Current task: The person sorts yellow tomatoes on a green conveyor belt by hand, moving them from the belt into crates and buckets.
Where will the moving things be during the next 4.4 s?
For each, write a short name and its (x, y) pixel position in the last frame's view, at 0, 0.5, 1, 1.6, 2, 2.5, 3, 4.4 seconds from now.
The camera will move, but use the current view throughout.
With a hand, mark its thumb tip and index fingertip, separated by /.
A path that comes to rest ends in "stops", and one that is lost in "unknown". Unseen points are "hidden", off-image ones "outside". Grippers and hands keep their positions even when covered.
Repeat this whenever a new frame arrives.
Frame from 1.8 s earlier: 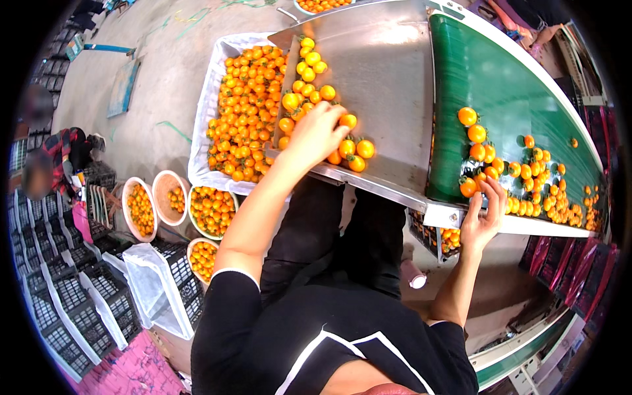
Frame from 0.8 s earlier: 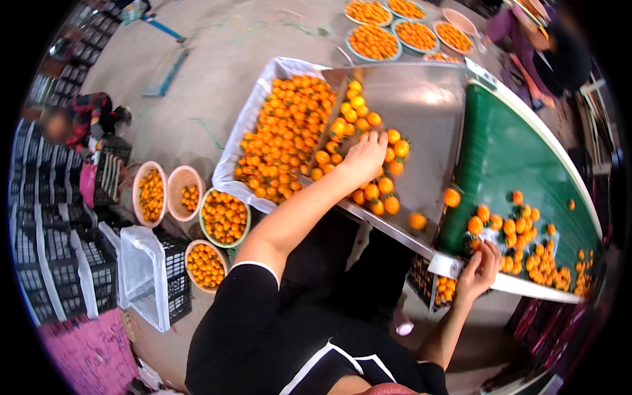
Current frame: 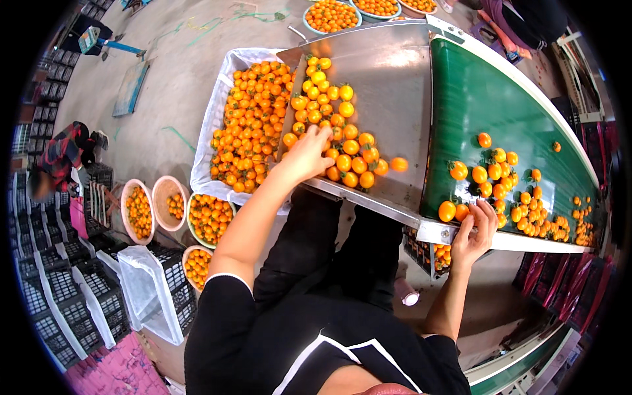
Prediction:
left hand: (332, 163)/(332, 140) (377, 156)/(386, 141) (436, 208)/(450, 189) (452, 216)/(463, 180) (452, 214)/(463, 182) (456, 227)/(471, 205) (452, 219)/(467, 205) (439, 214)/(454, 205)
right hand: (471, 215)/(473, 206) (471, 215)/(474, 208) (447, 232)/(461, 213) (485, 211)/(503, 194) (452, 227)/(468, 204) (470, 202)/(484, 177) (463, 224)/(479, 199) (522, 221)/(528, 210)

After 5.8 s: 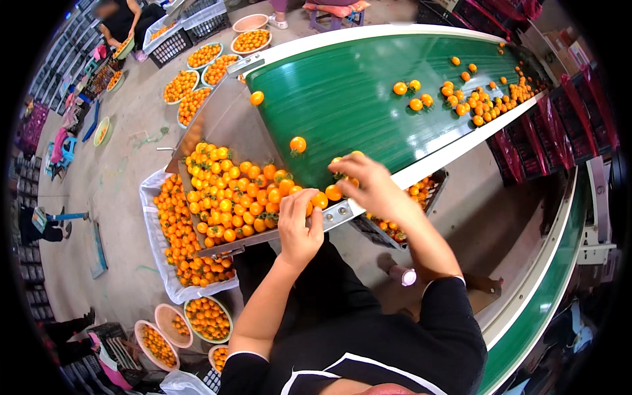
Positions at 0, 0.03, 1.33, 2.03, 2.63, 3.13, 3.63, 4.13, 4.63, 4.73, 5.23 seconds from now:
yellow tomato: hidden hidden hidden hidden hidden hidden hidden hidden (391, 124) (412, 129) (429, 133)
left hand: (316, 207)/(317, 192) (316, 208)/(316, 192) (336, 201)/(332, 177) (294, 186)/(288, 183) (348, 201)/(349, 180) (345, 204)/(344, 181) (342, 202)/(340, 179) (342, 202)/(339, 180) (338, 201)/(337, 179) (338, 203)/(338, 180) (344, 206)/(347, 192)
right hand: (347, 178)/(343, 159) (355, 166)/(351, 149) (427, 146)/(420, 137) (380, 238)/(370, 221) (431, 126)/(433, 113) (445, 187)/(451, 178) (355, 140)/(366, 109) (398, 166)/(409, 142) (387, 131)/(392, 118) (410, 145)/(416, 131) (430, 156)/(440, 139)

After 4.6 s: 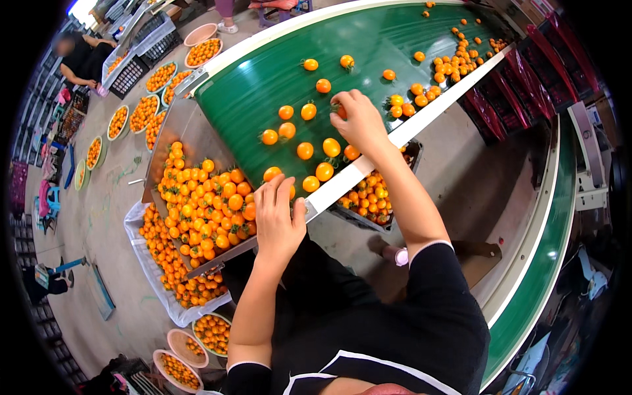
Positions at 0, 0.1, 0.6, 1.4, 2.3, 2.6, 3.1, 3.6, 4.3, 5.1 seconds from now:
yellow tomato: (341, 110) (362, 109) (384, 109) (331, 124) hidden hidden hidden hidden hidden hidden
yellow tomato: hidden hidden hidden hidden hidden hidden (422, 95) (390, 144) hidden hidden
left hand: (299, 201)/(293, 180) (299, 202)/(294, 180) (306, 204)/(306, 189) (301, 206)/(297, 185) (300, 210)/(295, 186) (302, 207)/(295, 185) (302, 207)/(295, 183) (300, 205)/(295, 183) (278, 197)/(270, 181) (187, 248)/(179, 245)
right hand: (338, 117)/(340, 103) (363, 126)/(367, 110) (390, 133)/(397, 112) (344, 122)/(346, 98) (374, 99)/(380, 81) (393, 91)/(401, 79) (417, 94)/(416, 90) (401, 138)/(383, 132) (342, 144)/(350, 124) (294, 129)/(293, 108)

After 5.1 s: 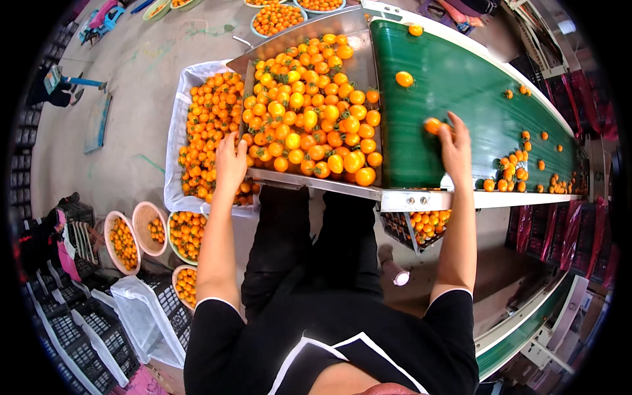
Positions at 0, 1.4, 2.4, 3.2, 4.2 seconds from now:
left hand: (243, 141)/(235, 131) (331, 166)/(330, 155) (274, 81)/(277, 61) (249, 87)/(251, 76) (218, 142)/(218, 143)
right hand: (437, 127)/(445, 112) (420, 183)/(422, 159) (429, 183)/(430, 164) (433, 186)/(431, 170) (436, 181)/(432, 168)

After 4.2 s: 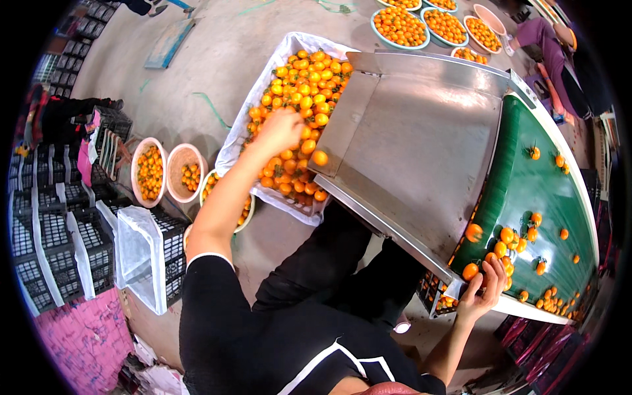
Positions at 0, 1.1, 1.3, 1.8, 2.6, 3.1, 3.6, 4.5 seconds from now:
yellow tomato with green stem: hidden hidden hidden hidden hidden hidden (311, 116) (381, 240)
left hand: (304, 130)/(302, 129) (295, 130)/(282, 106) (310, 122)/(299, 90) (320, 134)/(324, 113) (269, 161)/(269, 149) (312, 144)/(320, 126) (315, 123)/(321, 109) (377, 255)/(398, 219)
right hand: (482, 275)/(486, 263) (488, 275)/(498, 263) (487, 279)/(498, 268) (486, 283)/(498, 269) (489, 269)/(499, 254) (485, 275)/(496, 261) (484, 269)/(497, 257) (493, 258)/(506, 247)

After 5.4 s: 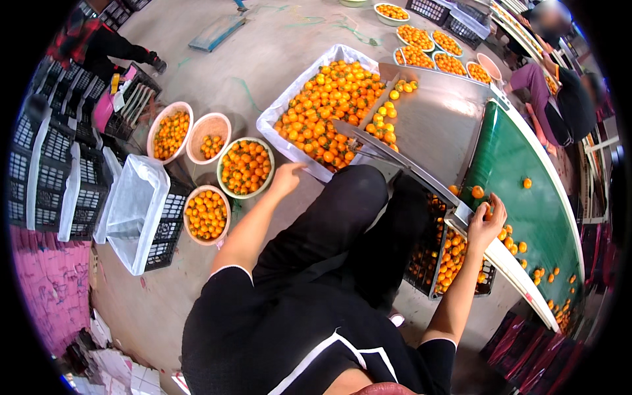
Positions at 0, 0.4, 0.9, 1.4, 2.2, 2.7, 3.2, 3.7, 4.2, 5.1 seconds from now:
left hand: (296, 175)/(306, 168) (255, 172)/(252, 172) (204, 189)/(202, 186) (208, 196)/(206, 191) (220, 202)/(221, 200) (224, 194)/(224, 190) (215, 171)/(216, 167) (239, 173)/(240, 176) (256, 177)/(258, 175) (416, 147)/(421, 138)
right hand: (485, 206)/(492, 195) (465, 192)/(474, 173) (456, 189)/(463, 174) (459, 190)/(463, 176) (461, 192)/(464, 190) (460, 199)/(464, 195) (455, 192)/(460, 190) (452, 193)/(457, 190) (455, 194)/(459, 192) (455, 199)/(459, 201)

